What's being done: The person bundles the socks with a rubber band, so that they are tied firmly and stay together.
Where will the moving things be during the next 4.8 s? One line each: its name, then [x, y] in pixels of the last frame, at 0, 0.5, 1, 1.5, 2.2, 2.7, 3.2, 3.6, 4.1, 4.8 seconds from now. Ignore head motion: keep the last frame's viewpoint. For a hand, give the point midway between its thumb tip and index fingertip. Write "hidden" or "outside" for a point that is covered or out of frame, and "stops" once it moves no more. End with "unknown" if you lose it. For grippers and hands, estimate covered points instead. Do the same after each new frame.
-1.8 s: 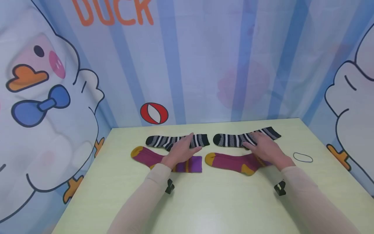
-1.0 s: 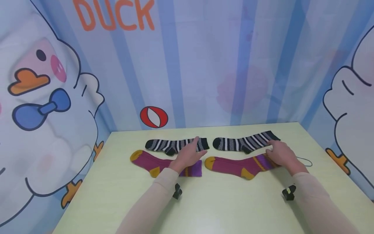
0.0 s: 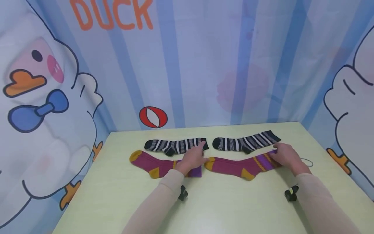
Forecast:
maroon sock with purple cuff and yellow toe: [243, 167] [243, 167] [243, 167] [243, 164] [240, 161] [240, 159] [239, 158] [238, 161] [232, 165] [221, 176]
left hand: [205, 148] [207, 154] [207, 156] [207, 149] [205, 147] [205, 148] [205, 148] [204, 151] [198, 151] [186, 162]
right hand: [265, 148] [266, 148] [266, 152] [267, 152] [264, 148] [268, 152] [266, 154] [264, 154] [258, 158] [250, 165]

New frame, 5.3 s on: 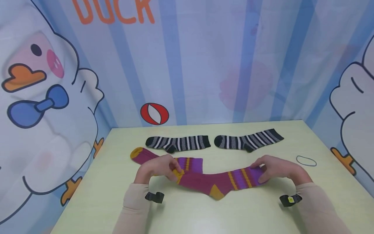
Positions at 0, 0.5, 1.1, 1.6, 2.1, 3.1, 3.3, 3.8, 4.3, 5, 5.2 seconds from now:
maroon sock with purple cuff and yellow toe: [178, 163] [178, 163] [178, 163] [178, 163] [178, 163] [178, 163] [178, 163] [178, 163] [167, 167] stops
left hand: [180, 172] [181, 175] [179, 177] [177, 178] [176, 178] [174, 158] [173, 154] [161, 146] [145, 144] [143, 150] [144, 151]
right hand: [248, 171] [248, 173] [249, 174] [251, 174] [253, 175] [230, 164] [217, 161] [202, 155] [197, 155] [196, 161] [196, 161]

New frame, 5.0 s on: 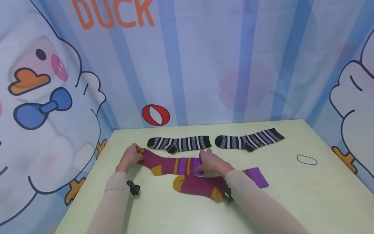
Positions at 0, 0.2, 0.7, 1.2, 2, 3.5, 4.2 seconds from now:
maroon sock with purple cuff and yellow toe: [167, 166] [167, 166] [166, 166] [167, 165] [168, 163] [182, 155] [194, 157]
left hand: [145, 151] [145, 152] [145, 153] [145, 153] [146, 153] [153, 147] [165, 149]
right hand: [197, 161] [197, 161] [196, 161] [193, 160] [196, 161] [211, 148] [225, 149]

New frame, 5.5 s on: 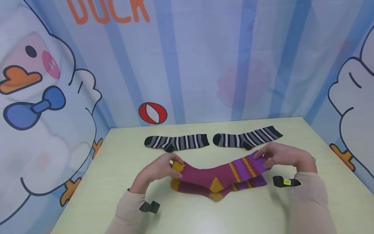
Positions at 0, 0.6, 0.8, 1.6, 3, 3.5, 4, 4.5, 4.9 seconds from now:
left hand: [183, 166] [183, 174] [183, 175] [183, 174] [181, 167] [180, 167] [179, 165] [182, 165] [185, 170]
right hand: [252, 160] [251, 167] [252, 167] [251, 167] [250, 166] [251, 167] [251, 168] [249, 160] [248, 164]

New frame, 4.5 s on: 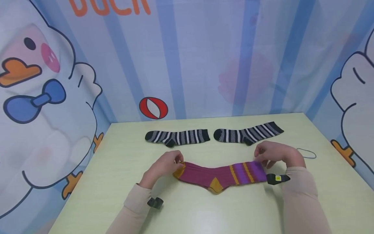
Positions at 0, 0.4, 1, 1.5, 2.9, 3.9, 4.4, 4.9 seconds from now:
left hand: [183, 160] [186, 165] [186, 168] [185, 168] [182, 157] [162, 142] [155, 139] [152, 136]
right hand: [250, 156] [248, 160] [247, 164] [246, 164] [241, 149] [217, 139] [207, 138] [206, 139]

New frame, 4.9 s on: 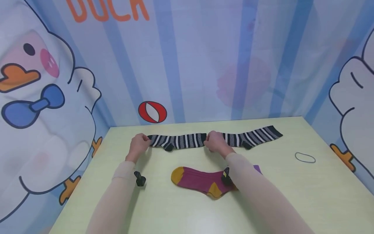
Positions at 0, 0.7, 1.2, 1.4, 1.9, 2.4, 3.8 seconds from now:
right hand: [205, 142] [205, 141] [201, 141] [201, 141] [200, 139] [201, 139] [199, 137]

